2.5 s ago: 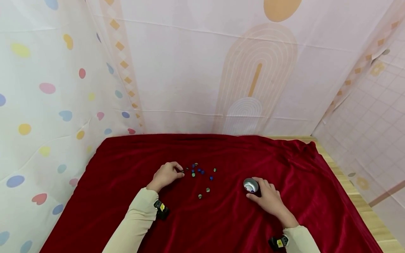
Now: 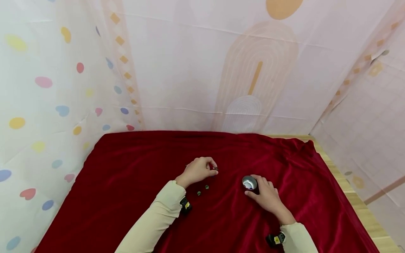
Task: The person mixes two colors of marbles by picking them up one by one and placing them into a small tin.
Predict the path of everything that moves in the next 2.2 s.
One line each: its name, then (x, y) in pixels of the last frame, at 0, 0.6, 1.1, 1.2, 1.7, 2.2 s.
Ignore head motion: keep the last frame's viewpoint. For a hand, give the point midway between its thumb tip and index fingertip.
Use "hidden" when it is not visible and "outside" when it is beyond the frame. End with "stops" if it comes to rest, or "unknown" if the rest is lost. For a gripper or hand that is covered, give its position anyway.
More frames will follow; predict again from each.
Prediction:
dark glass marble: (216, 169) (230, 171) (241, 175) (243, 175) hidden hidden
left hand: (208, 170) (222, 171) (232, 175) (234, 176) (234, 175) (216, 171)

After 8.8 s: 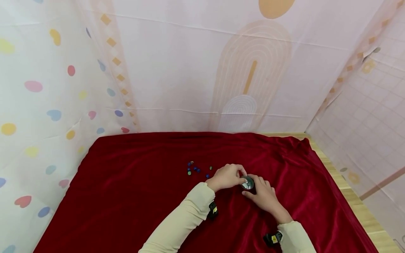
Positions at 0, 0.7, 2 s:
left hand: (236, 178) (222, 171) (185, 166)

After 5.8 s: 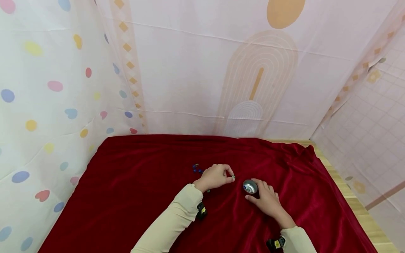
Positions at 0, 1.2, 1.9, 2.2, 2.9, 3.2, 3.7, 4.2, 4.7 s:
left hand: (224, 178) (234, 181) (217, 173) (207, 170) (191, 169) (188, 170) stops

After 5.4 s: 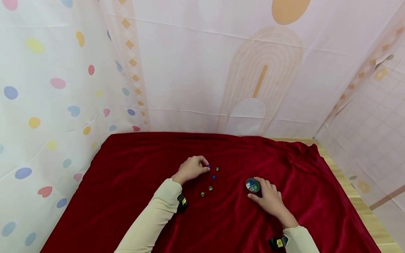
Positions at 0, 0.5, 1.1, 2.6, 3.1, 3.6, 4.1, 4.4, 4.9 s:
blue glass marble: (208, 167) (218, 167) (232, 171) (250, 182) hidden hidden hidden hidden hidden
left hand: (200, 167) (209, 168) (222, 172) (240, 181) (233, 179) (221, 175) (208, 173) (204, 175) (202, 181)

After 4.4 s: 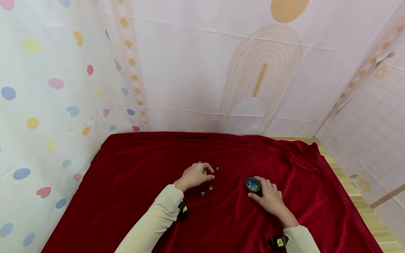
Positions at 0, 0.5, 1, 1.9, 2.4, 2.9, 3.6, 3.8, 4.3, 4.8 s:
green glass marble: (211, 188) (211, 188) (211, 188) (211, 188) (214, 184) (224, 183) (244, 178) (248, 178) (252, 180) hidden
left hand: (204, 174) (202, 181) (202, 185) (203, 188) (206, 184) (215, 182) (235, 177) (238, 177) (242, 180) (237, 179)

